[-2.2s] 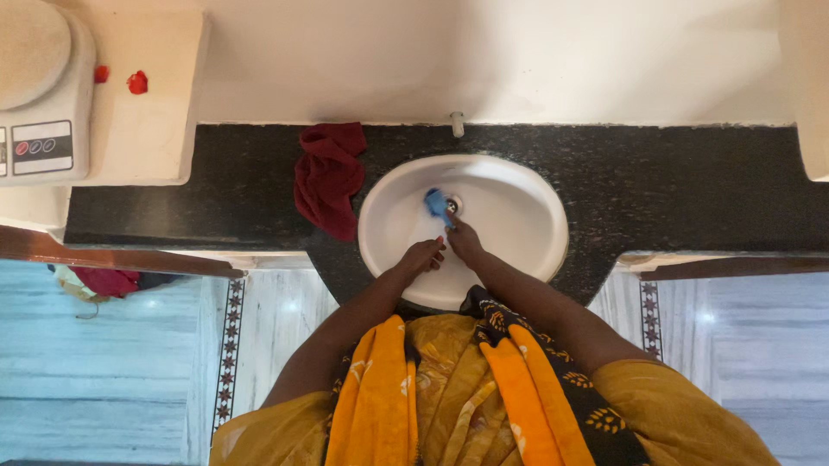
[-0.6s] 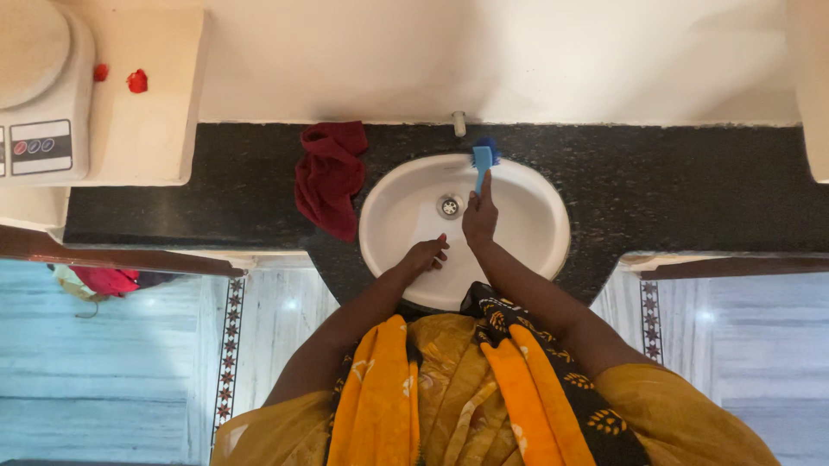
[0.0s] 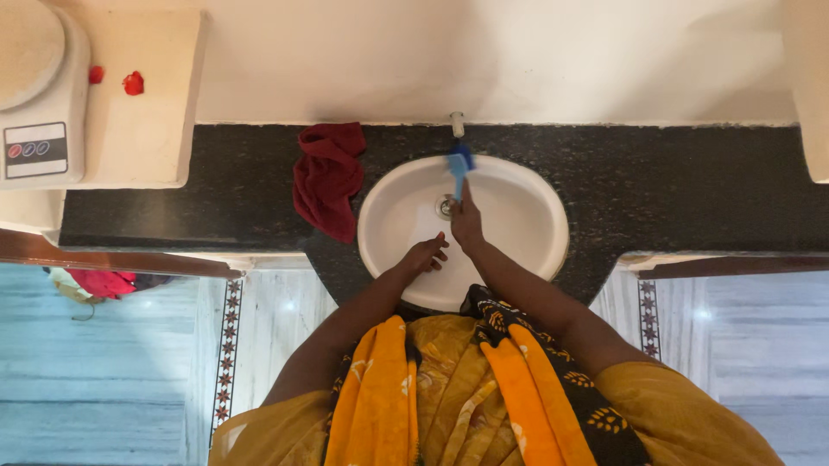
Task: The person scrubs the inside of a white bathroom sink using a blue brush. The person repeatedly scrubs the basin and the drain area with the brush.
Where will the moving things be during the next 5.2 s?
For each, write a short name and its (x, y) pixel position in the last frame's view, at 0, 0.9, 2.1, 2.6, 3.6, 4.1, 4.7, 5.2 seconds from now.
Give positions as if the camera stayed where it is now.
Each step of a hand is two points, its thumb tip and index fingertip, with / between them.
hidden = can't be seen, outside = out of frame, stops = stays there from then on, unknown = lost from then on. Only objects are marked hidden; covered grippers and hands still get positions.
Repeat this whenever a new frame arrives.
blue scrub brush: (460, 171) (431, 211) (432, 218) (455, 203) (450, 244) (497, 232) (480, 249) (433, 267)
left hand: (442, 232)/(448, 248) (446, 236)/(448, 250) (433, 227)/(444, 251) (435, 226)/(443, 249) (450, 260)/(450, 257) (435, 290)/(432, 285) (433, 287)/(432, 271) (425, 285)/(424, 266)
right hand: (453, 200)/(466, 176) (442, 228)/(439, 214) (445, 236)/(442, 221) (460, 222)/(462, 204) (466, 252)/(466, 248) (503, 246)/(501, 239) (489, 267)/(489, 260) (448, 283)/(448, 277)

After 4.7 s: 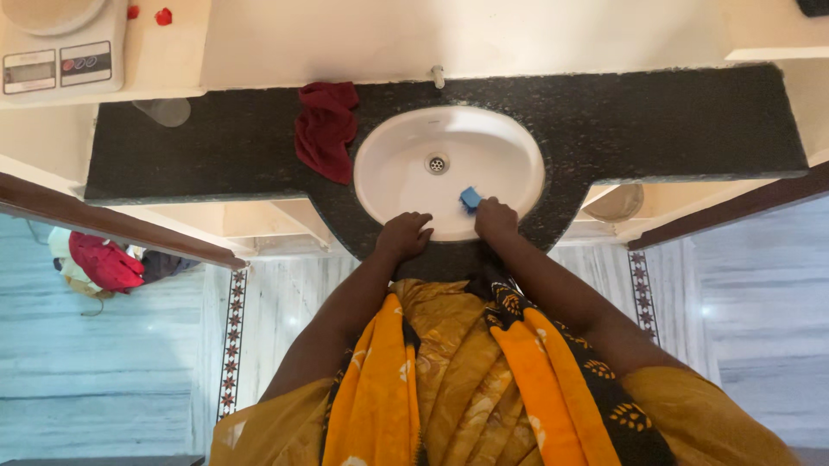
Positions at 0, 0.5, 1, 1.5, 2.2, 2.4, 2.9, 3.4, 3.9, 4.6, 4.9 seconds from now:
blue scrub brush: (473, 201) (429, 218) (447, 214) (426, 194) (456, 165) (433, 180) (419, 182) (417, 184) (412, 179) (453, 131) (399, 153)
left hand: (430, 231)/(429, 218) (423, 225)/(421, 207) (412, 209)/(415, 198) (396, 185)/(412, 185) (419, 190)/(422, 196) (419, 191)/(424, 196) (421, 195)/(426, 198) (421, 195)/(431, 204) (415, 190)/(409, 190) (437, 166)/(443, 165) (431, 183)/(430, 181)
right hand: (482, 217)/(482, 212) (444, 231)/(444, 228) (458, 218)/(462, 218) (436, 203)/(425, 202) (451, 179)/(459, 167) (432, 192)/(430, 192) (432, 191)/(428, 185) (432, 196)/(427, 185) (422, 191)/(417, 186) (447, 150)/(444, 146) (412, 166)/(411, 159)

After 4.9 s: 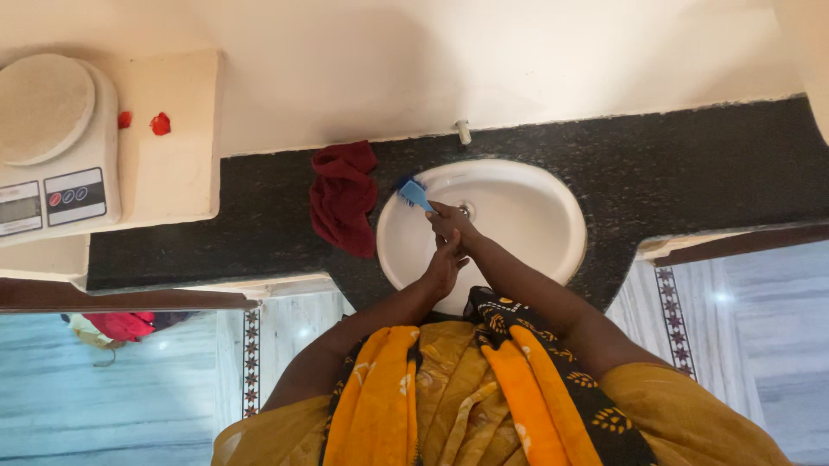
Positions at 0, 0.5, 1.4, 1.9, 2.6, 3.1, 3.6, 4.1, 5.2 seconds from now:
blue scrub brush: (417, 197) (434, 188) (433, 216) (468, 203) (446, 255) (483, 256) (500, 239) (492, 216) (492, 193)
left hand: (454, 232)/(450, 224) (452, 229)/(461, 227) (463, 240)/(462, 248) (463, 248)/(455, 246) (417, 235)/(429, 228) (448, 268)/(443, 256) (448, 292)/(456, 272) (447, 302)/(442, 299) (453, 298)/(445, 296)
right hand: (431, 211)/(430, 201) (444, 208)/(441, 192) (444, 235)/(443, 219) (471, 218)/(470, 207) (462, 264)/(456, 256) (488, 271)/(492, 270) (498, 259)/(501, 255) (496, 239)/(500, 223) (505, 215)/(501, 191)

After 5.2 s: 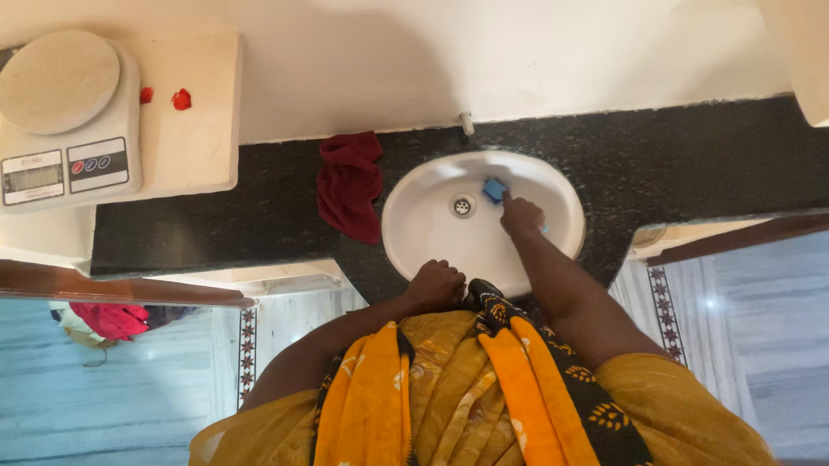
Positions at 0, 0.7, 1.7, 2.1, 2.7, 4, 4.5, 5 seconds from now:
blue scrub brush: (497, 193) (524, 242) (431, 238) (400, 237) (437, 210) (525, 168) (507, 167) (561, 215)
left hand: (462, 290)/(454, 288) (456, 283)/(465, 259) (442, 269)/(438, 240) (443, 267)/(438, 238) (452, 262)/(447, 239) (457, 273)/(450, 274) stops
right hand: (510, 213)/(506, 191) (526, 252)/(528, 253) (445, 279)/(438, 270) (431, 259)/(426, 259) (444, 228)/(442, 214) (512, 187)/(527, 173) (501, 192)/(516, 169) (578, 233)/(575, 219)

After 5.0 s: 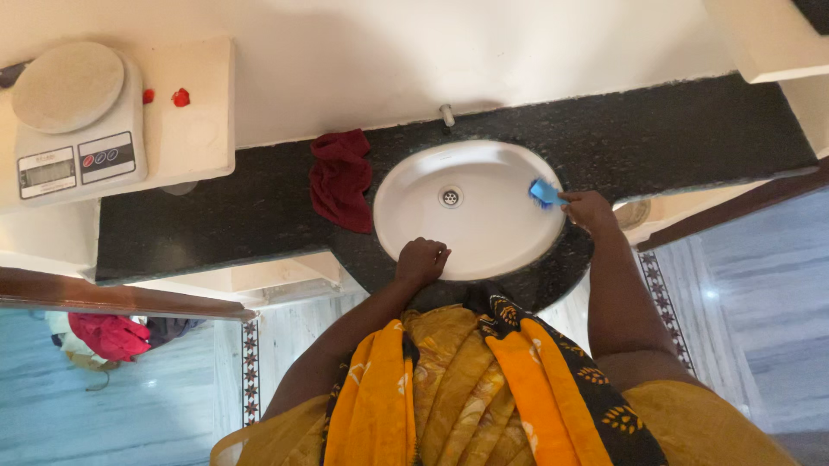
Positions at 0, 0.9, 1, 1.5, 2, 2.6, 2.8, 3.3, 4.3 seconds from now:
blue scrub brush: (547, 194) (454, 243) (490, 224) (483, 193) (453, 193) (444, 229) (470, 225) (485, 241) (436, 219)
left hand: (448, 252)/(443, 254) (443, 264)/(442, 251) (442, 265)/(441, 254) (444, 263)/(439, 261) (444, 256)/(438, 257) (440, 247)/(433, 252) (440, 248)/(430, 256) (443, 263)/(432, 264) (457, 272)/(452, 262)
right hand: (564, 209)/(560, 196) (461, 246)/(467, 243) (485, 231)/(499, 231) (486, 199)/(486, 210) (457, 203)/(456, 195) (457, 237)/(452, 229) (478, 235)/(478, 232) (506, 252)/(488, 239) (451, 230)/(450, 235)

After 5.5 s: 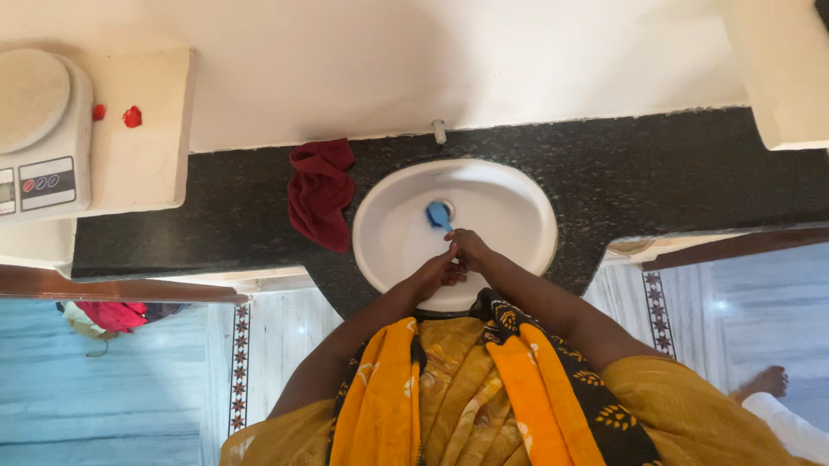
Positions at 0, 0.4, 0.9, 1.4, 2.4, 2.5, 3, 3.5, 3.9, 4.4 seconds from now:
blue scrub brush: (442, 217) (478, 206) (470, 218) (452, 231) (480, 175) (498, 169) (410, 208) (430, 223) (455, 203) (443, 220)
left hand: (453, 243)/(467, 262) (453, 244)/(459, 251) (455, 243)/(465, 251) (459, 241)/(468, 249) (450, 247)/(460, 256) (450, 247)/(461, 255) (437, 242)/(456, 246) (440, 243)/(456, 252) stops
right hand: (453, 232)/(449, 236) (472, 230)/(466, 230) (462, 245)/(462, 246) (470, 246)/(463, 233) (479, 208)/(484, 194) (490, 201)/(498, 186) (432, 231)/(427, 217) (451, 235)/(445, 221) (462, 226)/(458, 210) (461, 230)/(455, 218)

